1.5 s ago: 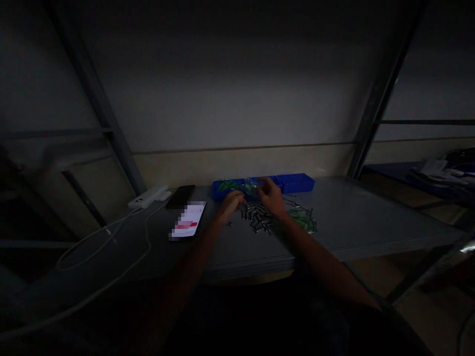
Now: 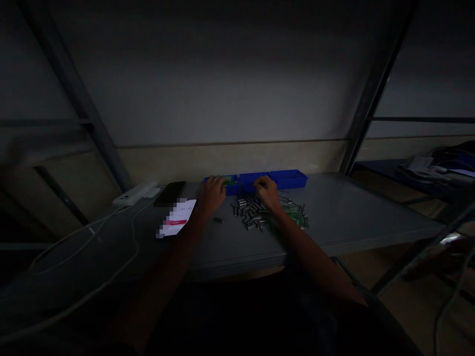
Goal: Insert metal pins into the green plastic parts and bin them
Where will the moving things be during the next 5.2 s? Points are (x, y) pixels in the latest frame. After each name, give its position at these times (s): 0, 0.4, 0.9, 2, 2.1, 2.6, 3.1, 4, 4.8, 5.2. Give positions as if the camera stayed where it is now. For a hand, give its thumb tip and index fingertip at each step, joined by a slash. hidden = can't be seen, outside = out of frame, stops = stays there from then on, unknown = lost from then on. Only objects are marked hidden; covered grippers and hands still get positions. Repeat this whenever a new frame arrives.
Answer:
left hand: (224, 187)/(227, 180) (233, 181)/(233, 182) (230, 180)/(229, 176) (236, 199)/(237, 205) (236, 199)/(237, 206) (241, 199)/(240, 197) (239, 197)/(240, 200) (236, 193)/(235, 202) (239, 195)/(240, 198) (240, 195)/(241, 190)
right hand: (258, 186)/(254, 188) (251, 193)/(246, 196) (247, 196)/(245, 200) (242, 203)/(239, 197) (242, 203)/(238, 199) (243, 195)/(242, 199) (242, 194)/(242, 200) (240, 197)/(240, 197) (241, 194)/(241, 195) (244, 192)/(243, 197)

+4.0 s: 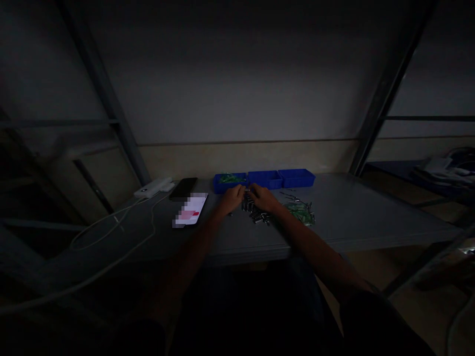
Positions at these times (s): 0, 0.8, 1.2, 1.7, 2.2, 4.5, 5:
left hand: (244, 189)/(243, 197) (247, 191)/(248, 194) (248, 191)/(248, 186) (245, 188)/(245, 190) (246, 189)/(247, 187) unknown

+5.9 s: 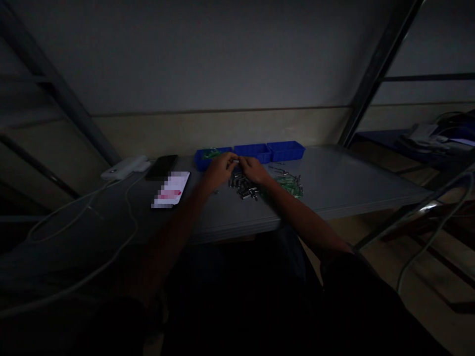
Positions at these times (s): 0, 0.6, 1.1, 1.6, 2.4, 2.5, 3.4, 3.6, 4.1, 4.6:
left hand: (236, 165)/(238, 160) (232, 166)/(234, 167) (231, 165)/(232, 167) (233, 167)/(233, 164) (231, 163)/(232, 166) (233, 165)/(233, 163) (232, 164)/(232, 160) (234, 165)/(232, 157) (230, 162)/(230, 161) (227, 159)/(228, 165)
right hand: (238, 157)/(236, 168) (237, 163)/(237, 167) (234, 166)/(234, 163) (235, 163)/(235, 167) (234, 163)/(235, 167) (235, 162)/(236, 168) (238, 156)/(239, 165) (238, 157)/(238, 166) (234, 166)/(233, 155) (233, 163)/(233, 158)

